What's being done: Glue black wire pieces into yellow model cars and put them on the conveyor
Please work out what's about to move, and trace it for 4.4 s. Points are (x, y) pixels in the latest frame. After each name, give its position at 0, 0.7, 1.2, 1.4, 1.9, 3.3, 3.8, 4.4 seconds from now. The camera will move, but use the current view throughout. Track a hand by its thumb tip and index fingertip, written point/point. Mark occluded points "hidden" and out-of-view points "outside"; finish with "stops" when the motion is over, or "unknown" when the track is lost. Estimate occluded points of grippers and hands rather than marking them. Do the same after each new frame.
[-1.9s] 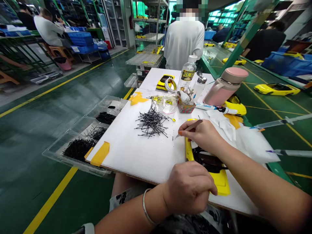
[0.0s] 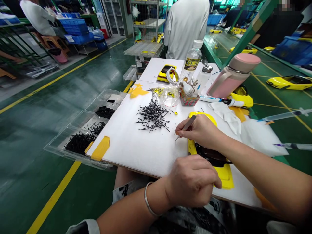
metal tweezers: (187, 125) (279, 110) (255, 134) (251, 133) (247, 129) (257, 130) (233, 159) (236, 159)
left hand: (209, 178)/(218, 192) (199, 162)/(210, 175) (200, 161)/(207, 174) (200, 162)/(207, 173) (201, 161)/(208, 174) (201, 162)/(209, 176) (204, 162)/(211, 177) (204, 162)/(211, 177)
right hand: (178, 132)/(177, 135) (240, 122)/(238, 122) (241, 145)/(241, 146) (239, 144)/(240, 146) (235, 140)/(237, 141) (255, 141)/(238, 136) (233, 161)/(219, 145) (233, 160)/(221, 144)

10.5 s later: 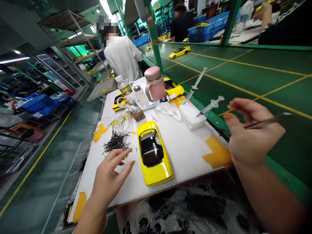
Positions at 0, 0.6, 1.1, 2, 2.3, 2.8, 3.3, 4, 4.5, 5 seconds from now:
metal tweezers: (266, 122) (221, 108) (249, 114) (164, 167) (162, 169) (163, 166) (183, 156) (181, 150) (180, 142) (194, 131)
glue syringe with purple needle: (211, 107) (211, 107) (226, 112) (147, 171) (147, 171) (149, 172) (161, 164) (164, 161) (166, 156) (176, 141)
left hand: (132, 160)/(133, 150) (151, 159)/(161, 149) (148, 158)/(157, 146) (118, 140)/(108, 142) (116, 141)/(105, 146) (116, 140)/(105, 146) (118, 141)/(110, 147) (119, 142)/(111, 146) (119, 142)/(112, 146) (121, 141)/(114, 145)
right hand: (216, 115)/(230, 98) (201, 108)/(203, 101) (213, 114)/(216, 100) (155, 161)/(150, 164) (154, 164)/(151, 168) (153, 161)/(152, 167) (170, 152)/(170, 157) (168, 150)/(166, 155) (168, 145)/(166, 151) (180, 132)/(179, 137)

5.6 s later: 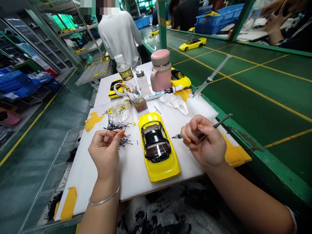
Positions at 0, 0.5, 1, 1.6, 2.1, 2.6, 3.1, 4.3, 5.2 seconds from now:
metal tweezers: (215, 126) (283, 82) hidden hidden (188, 163) (184, 162) (189, 160) (218, 132) (135, 117)
glue syringe with purple needle: (190, 135) (229, 98) (218, 98) stops
thin black wire piece: (113, 131) (109, 130) (130, 151) (167, 188) (163, 159) (163, 157) (167, 154) hidden hidden
left hand: (123, 132)/(113, 136) (117, 130)/(110, 127) (138, 178)/(146, 173) (163, 196)/(169, 192) (134, 162)/(132, 152) (145, 157)/(133, 138) (149, 158)/(139, 132) (154, 155)/(141, 133) (153, 158)/(147, 139)
right hand: (197, 126)/(197, 131) (241, 77)/(238, 87) unknown

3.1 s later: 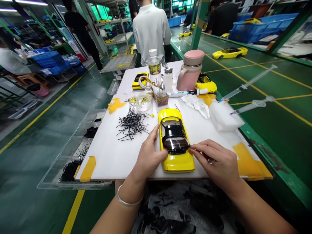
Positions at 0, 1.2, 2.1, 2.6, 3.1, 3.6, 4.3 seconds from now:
metal tweezers: (208, 159) (245, 139) (158, 109) (158, 110) (157, 112) (153, 112) (153, 111)
left hand: (166, 149)/(159, 124) (172, 146)/(161, 124) (170, 149)/(167, 131) stops
right hand: (192, 149)/(189, 149) (235, 128)/(215, 135) (151, 117)/(150, 117) (152, 119)/(151, 120) (152, 121)/(152, 123) (151, 118)/(151, 119) (151, 117)/(151, 119)

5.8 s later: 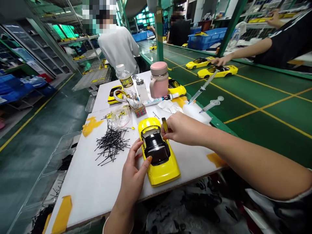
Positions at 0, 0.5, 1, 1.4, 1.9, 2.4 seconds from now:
metal tweezers: (165, 127) (164, 128) (164, 130) (185, 117) (178, 149) (177, 150)
right hand: (165, 136)/(166, 139) (165, 137)/(165, 141) (166, 138)/(166, 141) (176, 128)/(171, 130) (178, 149)/(168, 142) (179, 152)/(168, 144)

